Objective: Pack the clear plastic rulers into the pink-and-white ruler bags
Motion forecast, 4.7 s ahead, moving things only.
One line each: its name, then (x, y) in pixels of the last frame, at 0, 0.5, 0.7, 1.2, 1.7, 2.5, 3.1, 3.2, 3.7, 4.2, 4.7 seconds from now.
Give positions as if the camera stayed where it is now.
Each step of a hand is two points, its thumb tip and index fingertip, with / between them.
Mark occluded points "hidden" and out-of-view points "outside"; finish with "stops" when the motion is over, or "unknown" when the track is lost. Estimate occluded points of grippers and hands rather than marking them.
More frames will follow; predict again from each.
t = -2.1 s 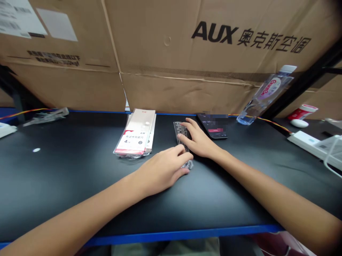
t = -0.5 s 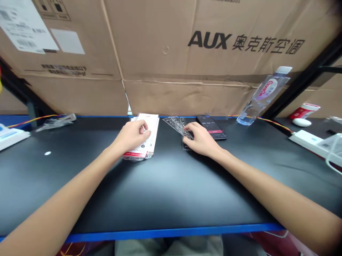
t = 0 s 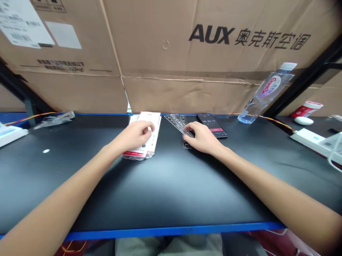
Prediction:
clear plastic stencil ruler: (180, 126) (180, 126) (180, 126) (171, 115) (168, 108) (177, 115) (175, 120) (176, 123) (179, 123) (177, 110) (174, 119)
pink-and-white ruler bag: (141, 134) (140, 133) (140, 132) (135, 126) (164, 150) (162, 158) (160, 155) (159, 157) (174, 155) (169, 157) (163, 140)
left hand: (150, 132)/(154, 134) (153, 130)/(150, 126) (152, 130)/(146, 121) (144, 122)/(141, 113) (172, 140)/(177, 137) (179, 162)/(181, 144) (175, 151)/(178, 143) (174, 151)/(178, 146) (173, 148)/(177, 136) (173, 143)/(172, 134) (163, 128)/(157, 122)
right hand: (186, 135)/(185, 131) (187, 134)/(187, 129) (187, 133)/(185, 130) (183, 132)/(184, 137) (178, 143)/(172, 130) (178, 133)/(177, 135) (178, 135)/(179, 137) (178, 134)/(179, 138) (180, 135)/(184, 139) (185, 133)/(185, 133) (183, 136)/(181, 136)

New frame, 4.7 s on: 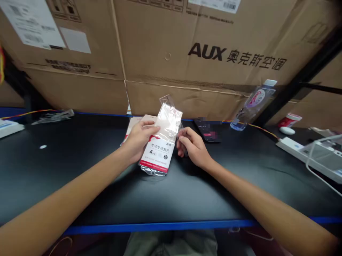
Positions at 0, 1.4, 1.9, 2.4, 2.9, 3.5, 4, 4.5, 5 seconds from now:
clear plastic stencil ruler: (172, 121) (173, 132) (175, 133) (171, 134) (169, 134) (173, 136) (172, 138) (173, 135) (174, 130)
pink-and-white ruler bag: (162, 139) (153, 125) (154, 126) (148, 127) (146, 126) (142, 116) (143, 116) (154, 122) (160, 130)
left hand: (162, 129)/(157, 124) (163, 134)/(160, 126) (162, 135)/(160, 126) (154, 131)/(154, 126) (150, 129)/(150, 125) (151, 123)/(149, 118) (150, 120)/(149, 118) (157, 127)/(154, 127) (164, 135)/(162, 133)
right hand: (179, 137)/(178, 137) (174, 140)/(172, 136) (175, 141)/(174, 138) (174, 144)/(173, 140) (172, 145)/(172, 142) (175, 142)/(174, 138) (174, 144)/(173, 140) (174, 141)/(179, 137) (174, 138)/(180, 142)

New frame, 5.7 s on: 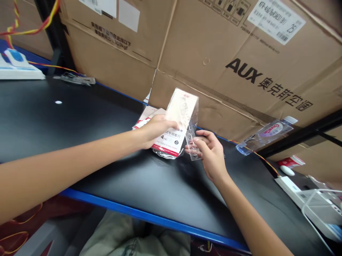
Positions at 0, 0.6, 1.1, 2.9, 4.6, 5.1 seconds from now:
clear plastic stencil ruler: (189, 129) (182, 129) (181, 125) (178, 123) (200, 132) (199, 133)
pink-and-white ruler bag: (176, 123) (173, 126) (175, 129) (178, 131) (212, 141) (207, 142)
left hand: (183, 129)/(182, 124) (179, 123)/(179, 124) (182, 128)/(183, 129) (191, 131)/(180, 124) unknown
right hand: (195, 138)/(198, 134) (193, 150)/(195, 138) (186, 153)/(188, 146) (188, 148)/(184, 140) (217, 135)/(216, 135) (213, 137)/(213, 138)

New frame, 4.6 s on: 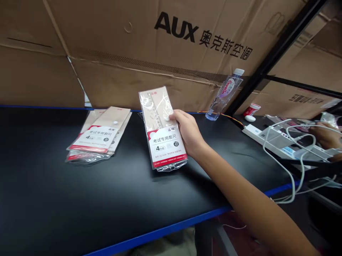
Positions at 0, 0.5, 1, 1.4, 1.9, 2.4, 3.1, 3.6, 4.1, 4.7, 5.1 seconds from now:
clear plastic stencil ruler: (157, 121) (158, 122) (158, 124) (150, 123) (137, 131) (131, 134) (131, 125) (131, 125) hidden hidden hidden
clear plastic stencil ruler: hidden (140, 119) (140, 119) (140, 119) (140, 119) (155, 126) (160, 126) (144, 114) (140, 118) (135, 125) (131, 131)
pink-and-white ruler bag: (163, 129) (164, 130) (162, 132) (153, 132) (140, 138) (133, 142) (131, 134) stops
pink-and-white ruler bag: (103, 131) (103, 131) (103, 131) (103, 131) (103, 131) (103, 131) (103, 131) (111, 129) (116, 129) (113, 130) (112, 131)
right hand: (170, 119)/(170, 118) (169, 121)/(171, 123) (166, 123)/(166, 119) (159, 124)/(162, 120) (156, 130)/(150, 129) (158, 137)/(157, 135) (163, 132)/(161, 127) (150, 135)/(150, 134) (147, 139)/(147, 138) (145, 144)/(145, 143) (142, 147)/(142, 147)

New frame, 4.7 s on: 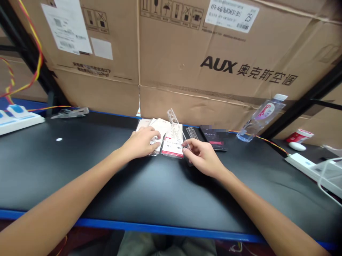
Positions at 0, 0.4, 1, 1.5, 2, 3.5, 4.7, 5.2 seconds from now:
clear plastic stencil ruler: (179, 134) (176, 138) (174, 150) (176, 151) (175, 152) (167, 141) hidden hidden
pink-and-white ruler bag: (156, 135) (154, 136) (156, 139) (156, 138) (156, 138) (161, 140) (171, 142) (175, 144)
left hand: (159, 142)/(159, 140) (158, 142)/(157, 135) (164, 147)/(153, 139) (158, 144)/(154, 134) (157, 140)/(154, 132) (166, 141)/(163, 132) (173, 142)/(172, 141) (176, 139)/(173, 139)
right hand: (184, 150)/(183, 149) (182, 153)/(180, 152) (177, 158)/(175, 158) (179, 158)/(177, 157) (178, 156)/(175, 154) (183, 149)/(181, 133) (174, 162)/(169, 153) (194, 138)/(200, 126)

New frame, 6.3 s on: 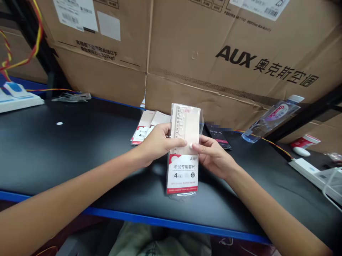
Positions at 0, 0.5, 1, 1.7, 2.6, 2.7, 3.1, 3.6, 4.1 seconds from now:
clear plastic stencil ruler: (180, 129) (181, 130) (189, 128) (194, 123) (196, 120) (192, 124) (178, 127) (178, 127) hidden
clear plastic stencil ruler: (201, 134) (201, 134) (201, 134) (201, 134) (201, 134) (201, 134) (201, 134) (201, 134) (200, 141)
pink-and-white ruler bag: (184, 149) (182, 155) (191, 145) (201, 138) (201, 130) (197, 134) (182, 135) stops
pink-and-white ruler bag: (159, 124) (159, 124) (159, 124) (159, 124) (160, 129) (160, 129) (161, 129) (160, 121) (164, 117)
left hand: (188, 144)/(188, 134) (189, 147)/(191, 138) (196, 151)/(196, 143) (200, 153)/(193, 160) (161, 133)/(156, 122) (161, 133)/(156, 122) (162, 133)/(158, 121) (156, 120)/(149, 110) (162, 123)/(161, 112)
right hand: (192, 145)/(186, 137) (191, 149)/(184, 142) (198, 139)/(191, 132) (206, 129)/(201, 130) (210, 127)/(210, 123) (207, 128)/(209, 122) (189, 152)/(189, 130) (189, 151)/(184, 144) (201, 145)/(198, 141)

